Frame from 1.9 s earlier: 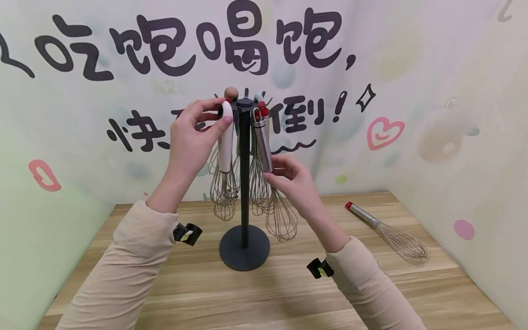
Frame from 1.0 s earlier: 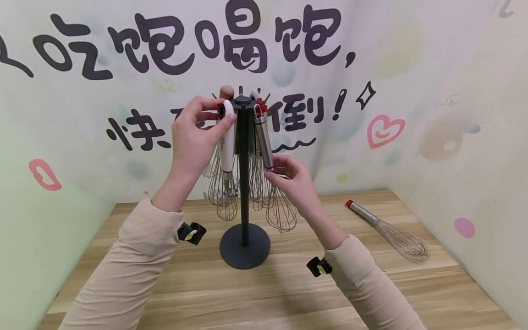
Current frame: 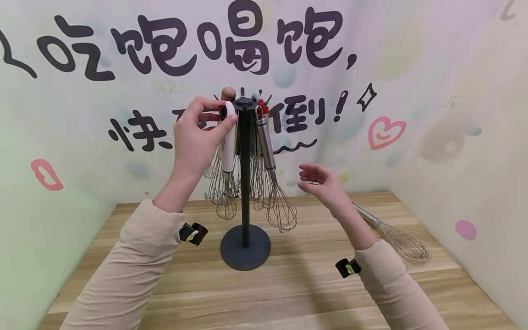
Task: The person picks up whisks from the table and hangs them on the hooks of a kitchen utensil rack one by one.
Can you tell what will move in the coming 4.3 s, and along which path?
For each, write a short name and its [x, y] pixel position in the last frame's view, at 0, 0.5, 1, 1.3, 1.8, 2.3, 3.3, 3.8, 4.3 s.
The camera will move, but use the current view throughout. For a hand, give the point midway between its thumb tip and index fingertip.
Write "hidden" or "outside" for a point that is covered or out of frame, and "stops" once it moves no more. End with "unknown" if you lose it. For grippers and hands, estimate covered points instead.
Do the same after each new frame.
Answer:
right hand: [298, 176] [310, 180] [332, 182] [343, 185] [354, 193] [364, 202] [373, 214] stops

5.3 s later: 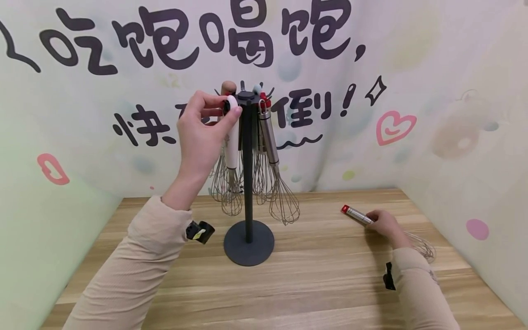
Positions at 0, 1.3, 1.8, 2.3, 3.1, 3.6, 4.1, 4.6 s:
steel whisk with red cap: [384, 230] [367, 213] [356, 195] [344, 178] [335, 170] [325, 169] [316, 170] [309, 171]
left hand: [231, 105] [235, 106] [236, 107] [236, 104] [222, 102] [218, 109] [221, 113] [229, 120]
right hand: [366, 221] [356, 199] [348, 180] [336, 162] [326, 153] [317, 152] [308, 154] [301, 155]

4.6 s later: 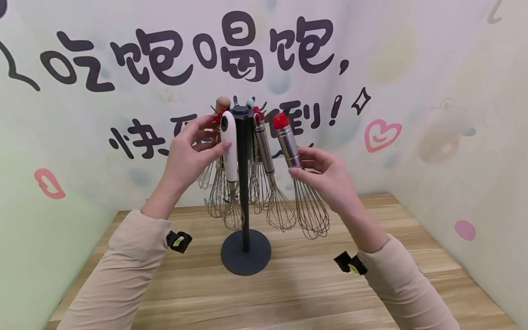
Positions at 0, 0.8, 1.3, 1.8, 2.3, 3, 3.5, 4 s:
steel whisk with red cap: [298, 176] [285, 173] [277, 171] [273, 171] [275, 173] [273, 177] [277, 176] [269, 178]

